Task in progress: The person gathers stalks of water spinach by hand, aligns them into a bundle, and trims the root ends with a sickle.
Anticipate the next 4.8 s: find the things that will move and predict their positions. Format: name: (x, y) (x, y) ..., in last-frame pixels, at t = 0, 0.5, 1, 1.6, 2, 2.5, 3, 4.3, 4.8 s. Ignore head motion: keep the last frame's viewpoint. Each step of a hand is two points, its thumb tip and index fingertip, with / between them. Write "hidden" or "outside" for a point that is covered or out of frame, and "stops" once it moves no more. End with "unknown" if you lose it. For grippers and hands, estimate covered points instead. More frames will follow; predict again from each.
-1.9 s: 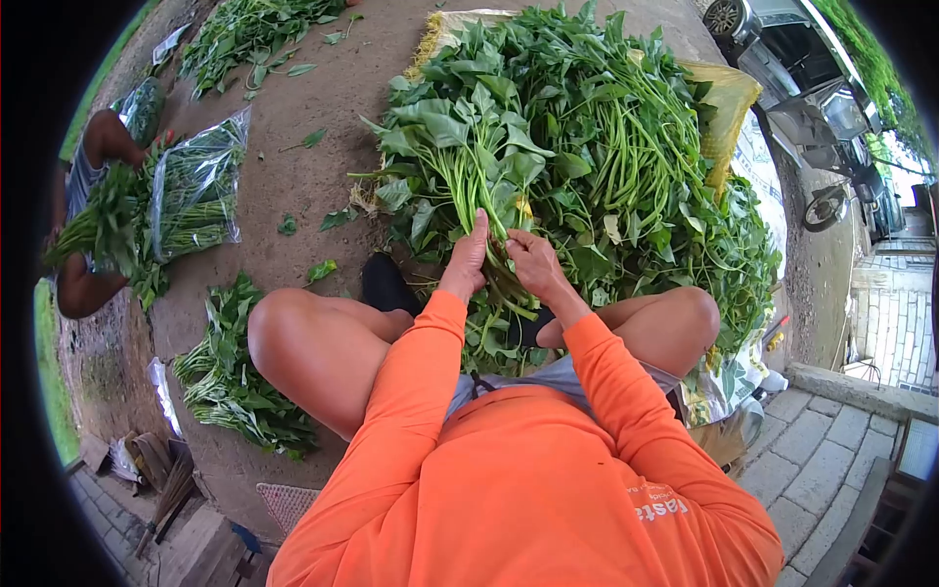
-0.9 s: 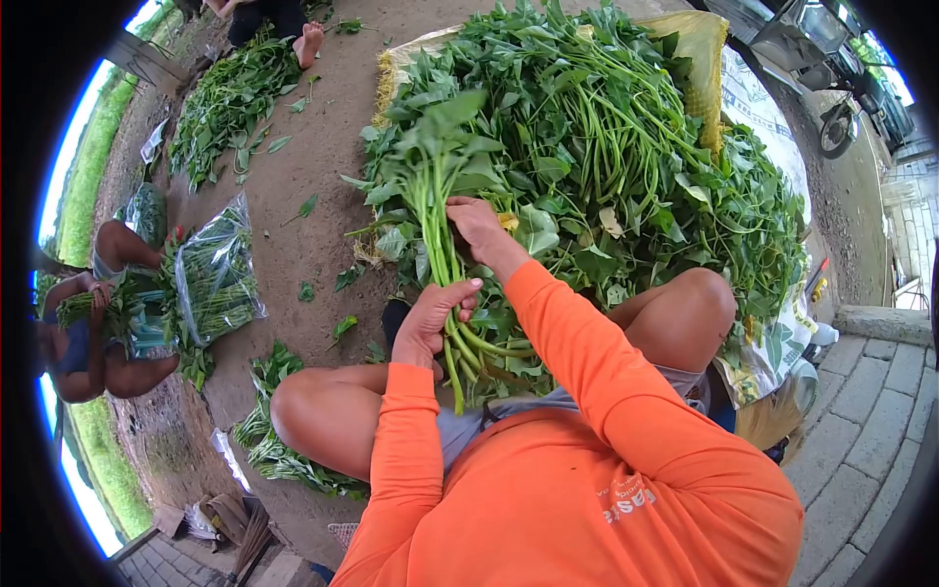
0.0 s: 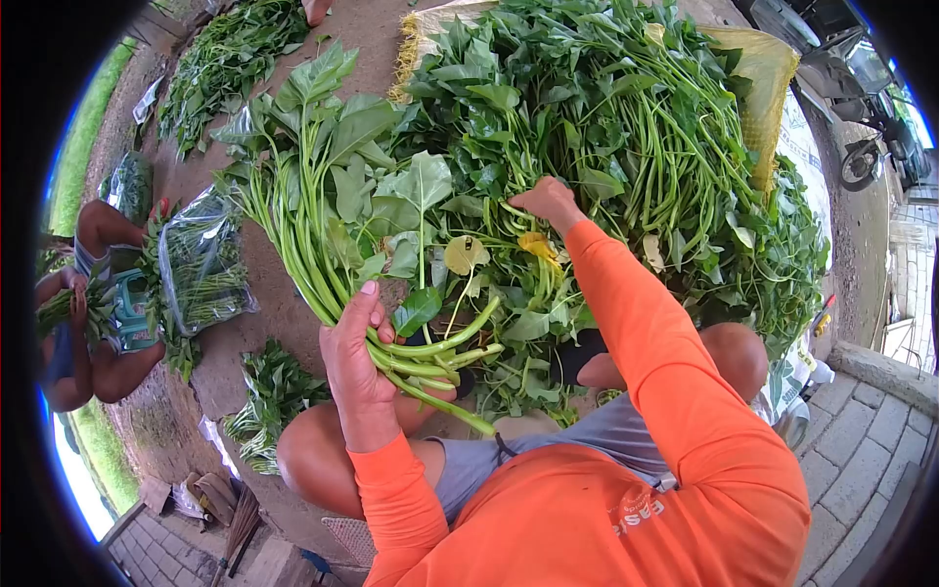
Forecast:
bundle of water spinach: (315, 242) (306, 225) (297, 225) (274, 270) (303, 273) (318, 264) (309, 265) (477, 236) (452, 249)
handful of water spinach: (516, 161) (490, 161) (482, 152) (563, 106) (568, 87) hidden hidden hidden hidden
water spinach stalk: hidden hidden hidden hidden hidden hidden (574, 237) (514, 263) hidden
left hand: (367, 284)/(363, 290) (367, 281)/(361, 289) (362, 279)/(358, 288) (348, 307)/(347, 312) (363, 308)/(364, 315) (367, 301)/(369, 309) (364, 303)/(365, 309) (501, 273)/(513, 284) (484, 286)/(477, 293)
right hand: (508, 203)/(537, 191) (477, 212)/(525, 179) (487, 216)/(523, 174) (591, 116)/(589, 82) (652, 148)/(663, 103) (640, 207)/(656, 187) (586, 256)/(593, 240) (538, 319)/(537, 310) (613, 285)/(610, 270)

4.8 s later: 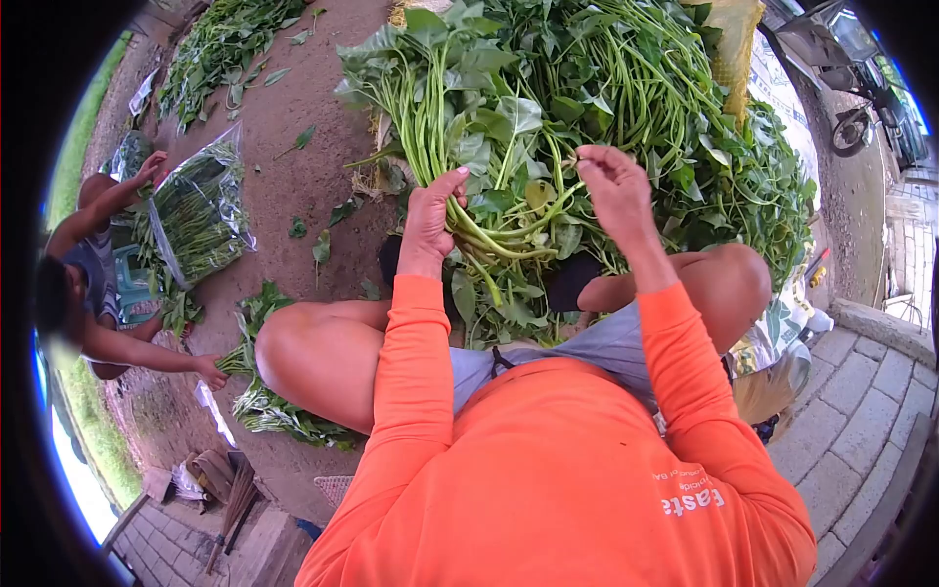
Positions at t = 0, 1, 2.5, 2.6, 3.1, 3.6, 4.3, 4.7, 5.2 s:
bundle of water spinach: (433, 139) (424, 129) (336, 136) (333, 135) (341, 123) (466, 146) (459, 156) (395, 142) (393, 141)
water spinach stalk: hidden hidden (557, 175) (556, 172) (644, 45) (546, 54) hidden hidden hidden
water spinach stalk: hidden hidden hidden hidden hidden hidden hidden (580, 162) (600, 136)
left hand: (463, 171)/(456, 179) (455, 155)/(446, 164) (383, 145)/(377, 154) (375, 150)/(371, 158) (397, 148)/(395, 162) (509, 182)/(507, 192) (507, 205)/(507, 215) (439, 172)/(436, 178) (434, 171)/(434, 177)
right hand: (582, 164)/(578, 153) (616, 252)/(618, 248) (586, 181)/(574, 170) (583, 186)/(576, 177) (723, 94)/(712, 97) (599, 120)/(603, 106) (512, 220)/(508, 217) (590, 161)/(602, 157) (610, 139)/(607, 140)

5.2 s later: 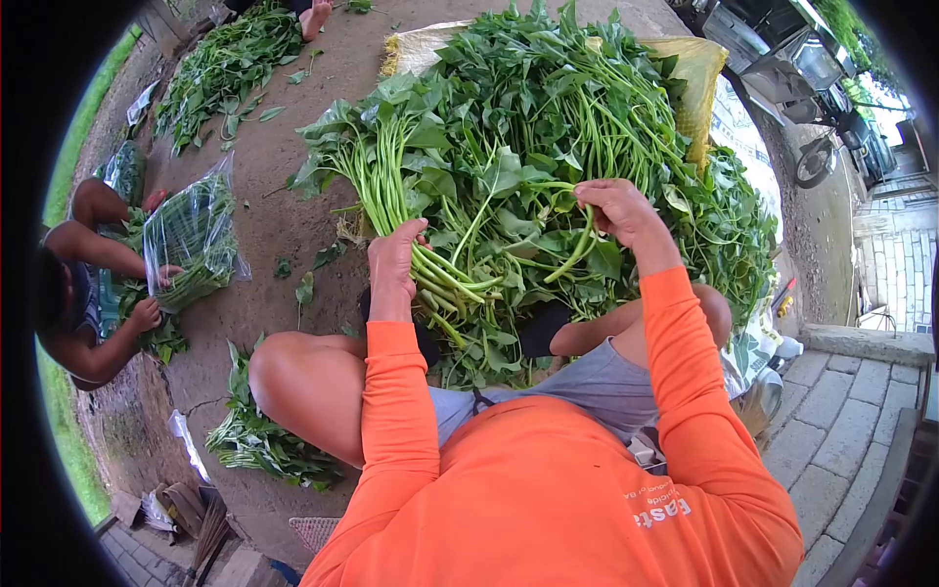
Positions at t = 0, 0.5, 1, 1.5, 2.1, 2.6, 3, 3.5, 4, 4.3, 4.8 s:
bundle of water spinach: (384, 191) (398, 177) (425, 183) (445, 194) (450, 214) (464, 218) (444, 214) (446, 202) (435, 195) (389, 193) (331, 171)
water spinach stalk: (569, 191) (651, 135) (621, 120) (475, 200) hidden hidden hidden hidden hidden hidden hidden
left hand: (420, 221)/(419, 227) (434, 216)/(430, 225) (451, 227)/(446, 244) (466, 232)/(473, 244) (480, 262)/(478, 267) (496, 257)/(492, 262) (492, 252)/(484, 265) (486, 248)/(479, 258) (462, 228)/(454, 240) (411, 206)/(406, 216) (370, 204)/(367, 218)
right hand: (578, 194)/(575, 195) (691, 172)/(666, 164) (641, 189)/(644, 160) (494, 260)/(493, 245) (491, 265)/(493, 250) (497, 207)/(494, 206) (503, 160)/(515, 136) (540, 87)/(558, 76) (512, 302)/(502, 289) (560, 312)/(559, 304) (480, 229)/(486, 230)

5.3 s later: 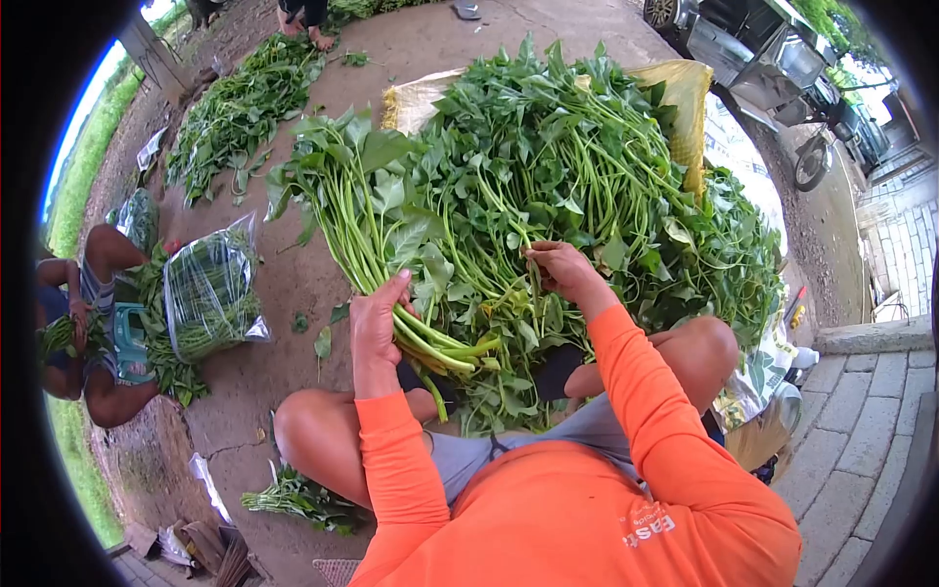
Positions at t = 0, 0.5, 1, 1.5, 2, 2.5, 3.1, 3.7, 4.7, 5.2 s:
bundle of water spinach: (367, 235) (393, 227) (452, 251) (450, 265) (420, 251) (409, 249) (349, 233) (349, 230) (420, 239) (445, 262)
water spinach stalk: (502, 208) (572, 167) (518, 178) (473, 264) hidden hidden hidden hidden hidden hidden
water spinach stalk: hidden hidden hidden hidden hidden hidden hidden (518, 194) (575, 170) (467, 267)
left hand: (404, 272)/(401, 286) (431, 269)/(428, 283) (479, 274)/(482, 289) (487, 298)/(489, 309) (456, 281)/(454, 285) (433, 269)/(431, 273) (387, 265)/(384, 280) (387, 260)/(384, 270) (464, 278)/(463, 286) (471, 289)/(483, 309)
right hand: (526, 254)/(523, 252) (582, 245)/(578, 228) (546, 268)/(540, 251) (497, 337)/(492, 333) (534, 291)/(528, 279) (516, 371)/(514, 365) (535, 208)/(545, 209) (548, 224)/(537, 217) (593, 261)/(596, 237) (513, 326)/(503, 319)

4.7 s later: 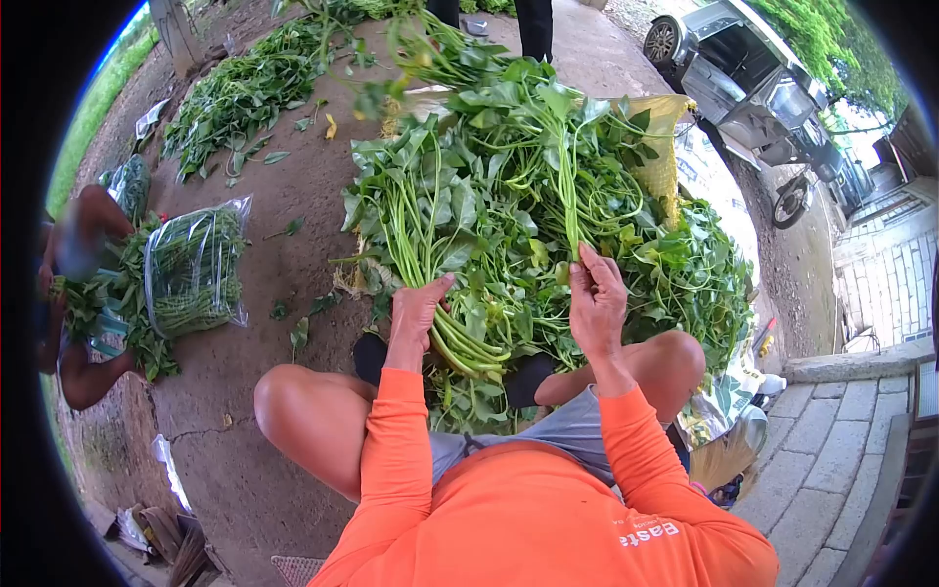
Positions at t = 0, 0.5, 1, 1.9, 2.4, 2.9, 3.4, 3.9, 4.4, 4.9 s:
bundle of water spinach: (414, 235) (433, 261) (422, 268) (341, 244) (380, 231) (437, 255) (437, 265) (417, 253) (414, 237) (404, 242)
water spinach stalk: (566, 183) (453, 268) hidden hidden hidden hidden hidden hidden hidden hidden
water spinach stalk: hidden hidden hidden (438, 242) (568, 193) (465, 213) (454, 271) hidden hidden hidden
left hand: (452, 275)/(449, 284) (455, 289)/(464, 311) (451, 299)/(449, 301) (377, 271)/(375, 283) (414, 267)/(413, 280) (461, 289)/(463, 311) (464, 294)/(469, 300) (448, 275)/(445, 280) (440, 271)/(437, 276) (426, 263)/(421, 268)
right hand: (575, 267)/(579, 245) (492, 328)/(483, 321) (467, 340)/(456, 322) (453, 273)/(454, 262) (579, 199)/(570, 193) (484, 267)/(486, 259) (476, 300)/(471, 297) (523, 355)/(520, 351) (490, 341)/(492, 334) (510, 312)/(509, 308)

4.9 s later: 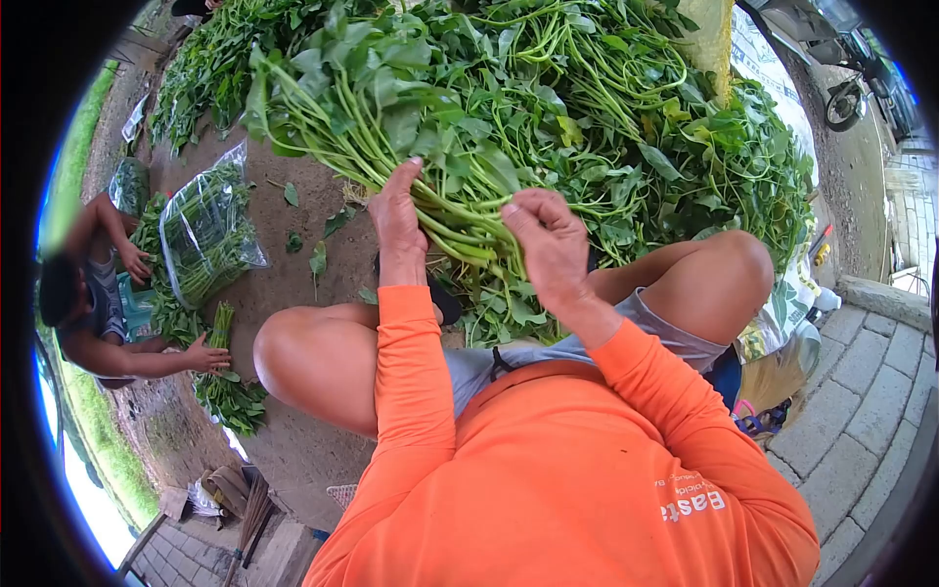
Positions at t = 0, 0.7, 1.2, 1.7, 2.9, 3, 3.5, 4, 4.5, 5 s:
bundle of water spinach: (374, 139) (346, 151) (337, 137) (377, 134) (430, 168) (434, 168) (424, 154) (361, 140) (408, 125) (402, 132)
water spinach stalk: hidden (507, 165) (565, 111) (593, 83) (462, 162) (463, 164) hidden hidden hidden hidden
water spinach stalk: hidden hidden hidden hidden hidden hidden hidden (587, 65) (602, 48) outside
left hand: (411, 158)/(408, 165) (371, 159)/(368, 169) (379, 153)/(379, 163) (424, 170)/(427, 175) (462, 197)/(485, 212) (463, 198)/(474, 209) (465, 198)/(466, 203) (406, 161)/(407, 179) (449, 154)/(448, 168) (442, 157)/(441, 173)
right hand: (518, 202)/(518, 198) (561, 207)/(553, 194) (652, 93)/(639, 75) (628, 129)/(623, 123) (480, 214)/(487, 209) (483, 218)/(490, 215) (462, 251)/(470, 216) (588, 101)/(593, 95) (637, 65)/(639, 68) (829, 43)/(826, 40)

